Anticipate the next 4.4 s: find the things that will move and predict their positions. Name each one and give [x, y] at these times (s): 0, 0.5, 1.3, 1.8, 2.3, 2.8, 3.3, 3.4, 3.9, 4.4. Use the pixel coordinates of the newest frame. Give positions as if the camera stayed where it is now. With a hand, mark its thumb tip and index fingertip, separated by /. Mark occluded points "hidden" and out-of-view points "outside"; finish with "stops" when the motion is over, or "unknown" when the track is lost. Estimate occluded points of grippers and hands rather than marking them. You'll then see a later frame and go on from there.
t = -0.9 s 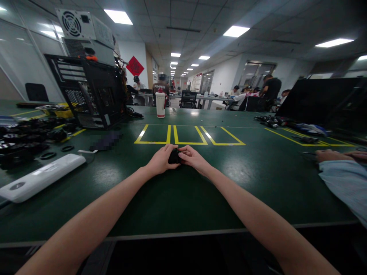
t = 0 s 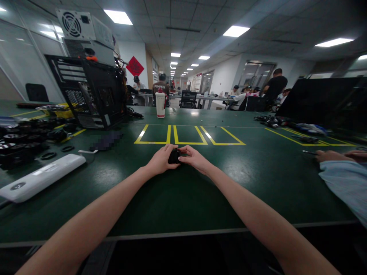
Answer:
black plastic ring: [179, 156] [179, 156] [179, 156] [179, 155] [180, 155] [180, 155] [182, 156] [183, 156] [185, 161] [187, 161]
left hand: [178, 164]/[179, 147] [178, 164]/[179, 147] [178, 164]/[179, 147] [178, 164]/[179, 147] [178, 164]/[179, 147] [178, 164]/[179, 147] [177, 159]/[173, 146] stops
right hand: [179, 159]/[179, 152] [178, 157]/[179, 152] [179, 158]/[180, 152] [179, 160]/[179, 151] [179, 160]/[179, 151] [179, 161]/[178, 153] [180, 160]/[179, 152] [180, 160]/[179, 152] [182, 170]/[179, 155] [184, 167]/[181, 155]

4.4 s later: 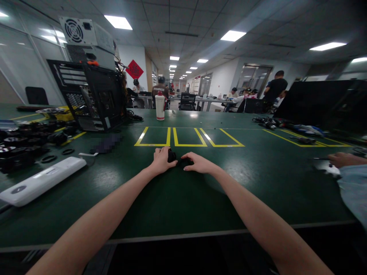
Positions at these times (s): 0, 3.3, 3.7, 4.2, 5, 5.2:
black round plastic housing: [171, 156] hidden [86, 227] [164, 174] [171, 160] [171, 161]
black plastic ring: [187, 163] [173, 250] [165, 250] [174, 174] [178, 161] [178, 161]
right hand: [184, 169]/[181, 158] [161, 263]/[154, 242] [153, 264]/[146, 243] [170, 180]/[169, 169] [178, 161]/[176, 157] [178, 161]/[176, 158]

